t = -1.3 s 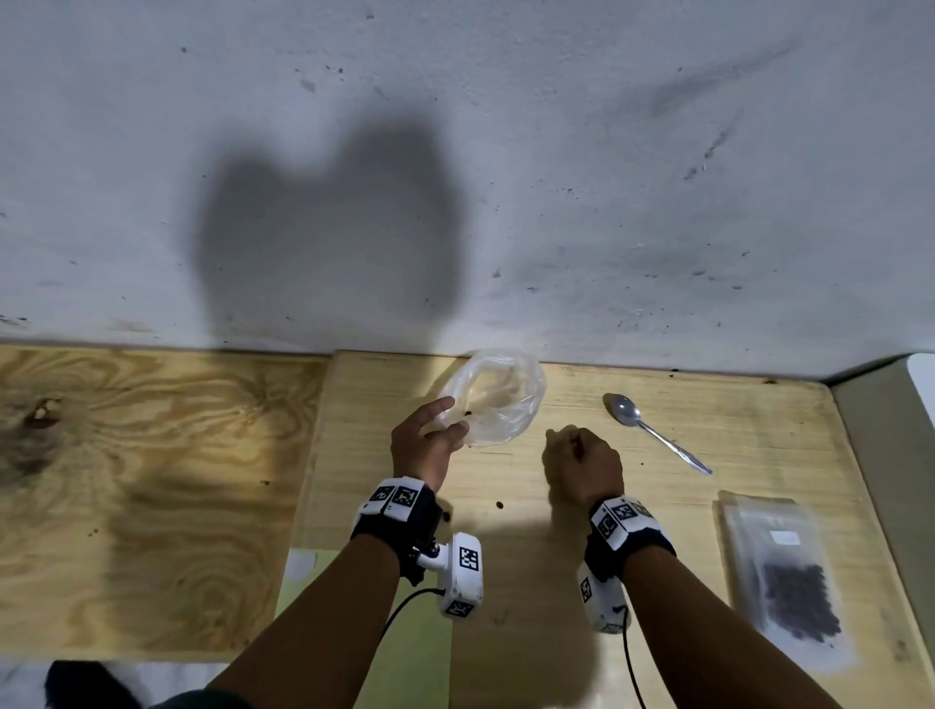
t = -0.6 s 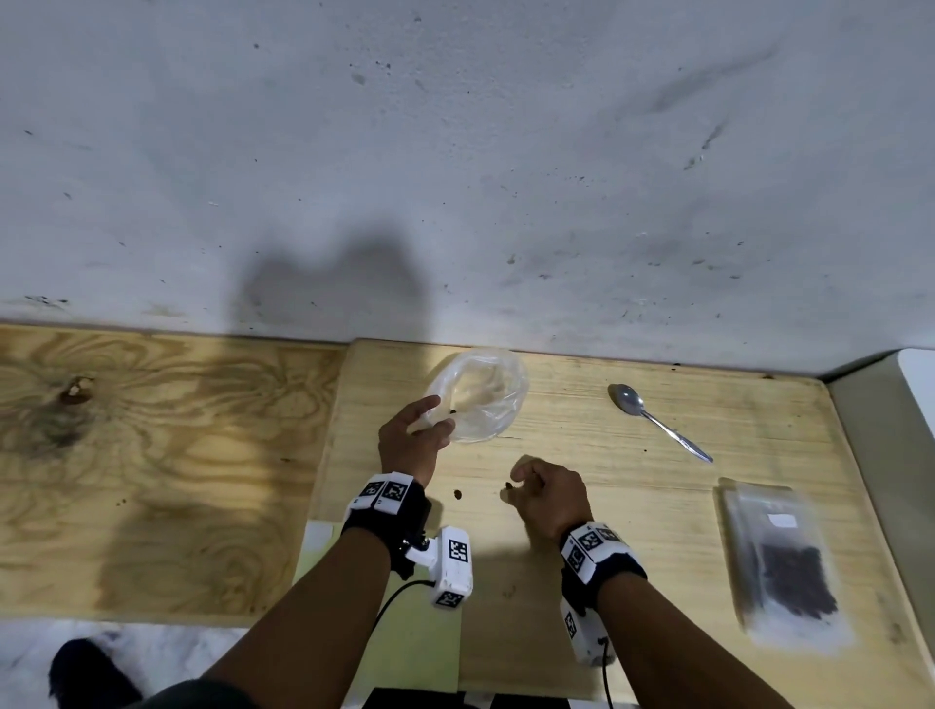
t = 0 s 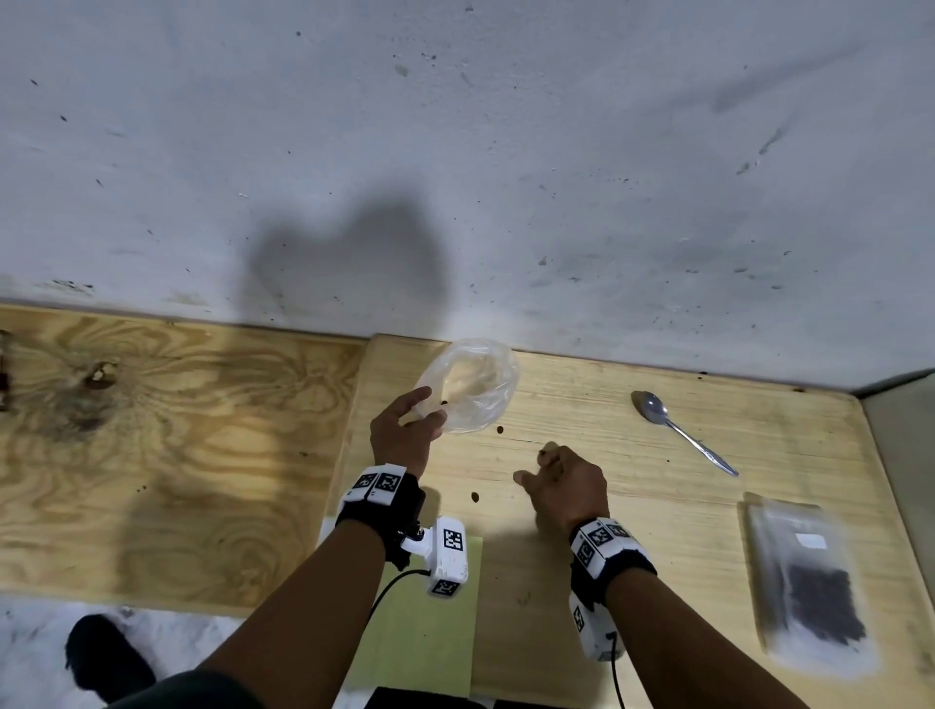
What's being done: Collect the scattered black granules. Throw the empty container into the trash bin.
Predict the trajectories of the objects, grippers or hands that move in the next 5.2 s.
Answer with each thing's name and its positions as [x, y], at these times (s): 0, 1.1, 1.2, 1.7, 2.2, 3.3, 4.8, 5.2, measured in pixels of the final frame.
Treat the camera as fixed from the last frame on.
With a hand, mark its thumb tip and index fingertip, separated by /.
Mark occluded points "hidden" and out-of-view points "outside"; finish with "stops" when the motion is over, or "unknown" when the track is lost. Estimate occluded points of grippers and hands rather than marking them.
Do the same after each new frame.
clear plastic container: [470, 384] [458, 398] [454, 397] [445, 387] [441, 393] [433, 399] [824, 620] outside
handful of black granules: hidden [560, 468] [552, 460] hidden hidden [528, 504] hidden hidden
left hand: [444, 414]/[431, 391] [435, 430]/[421, 406] [429, 429]/[416, 405] [420, 419]/[408, 395] [423, 426]/[405, 403] [414, 435]/[396, 409] [762, 629]/[765, 582] outside
right hand: [517, 474]/[539, 469] [552, 455]/[545, 462] [548, 452]/[538, 455] [496, 431]/[498, 431] [510, 456]/[516, 439] [531, 493]/[522, 497] [858, 704]/outside outside

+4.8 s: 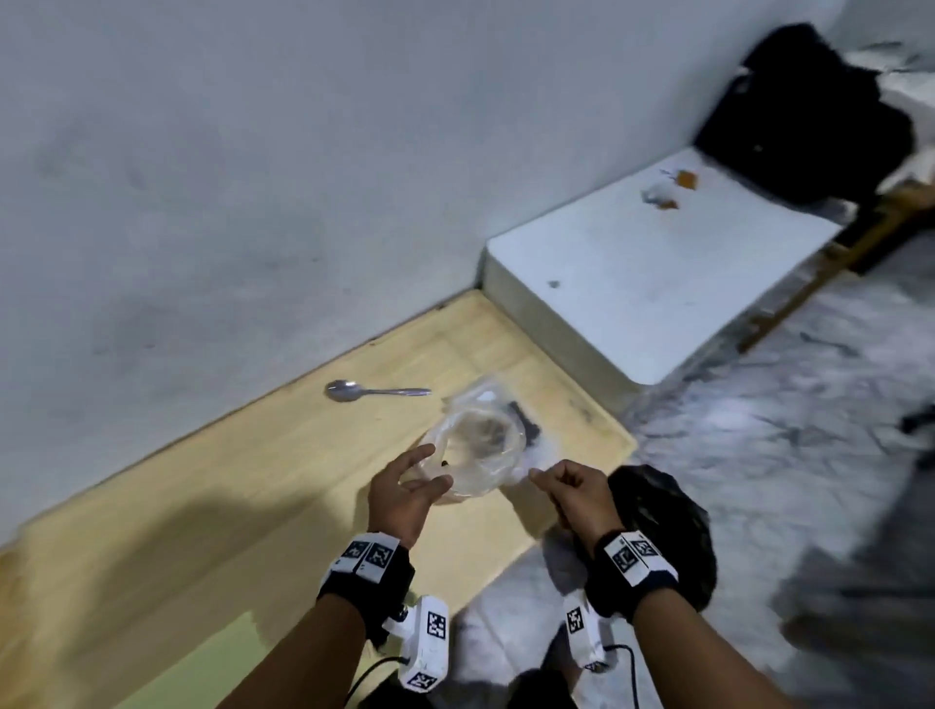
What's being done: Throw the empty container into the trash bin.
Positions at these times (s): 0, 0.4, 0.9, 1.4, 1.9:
clear plastic container: [476, 446] [730, 481] [707, 478] [696, 489] [717, 508]
left hand: [448, 485]/[436, 452] [705, 502]/[692, 472] [690, 495]/[682, 477] [685, 498]/[671, 483] [719, 509]/[710, 489]
right hand: [529, 477]/[550, 493] [746, 534]/[749, 533] [740, 540]/[742, 536] [719, 535]/[722, 530] [747, 546]/[750, 540]

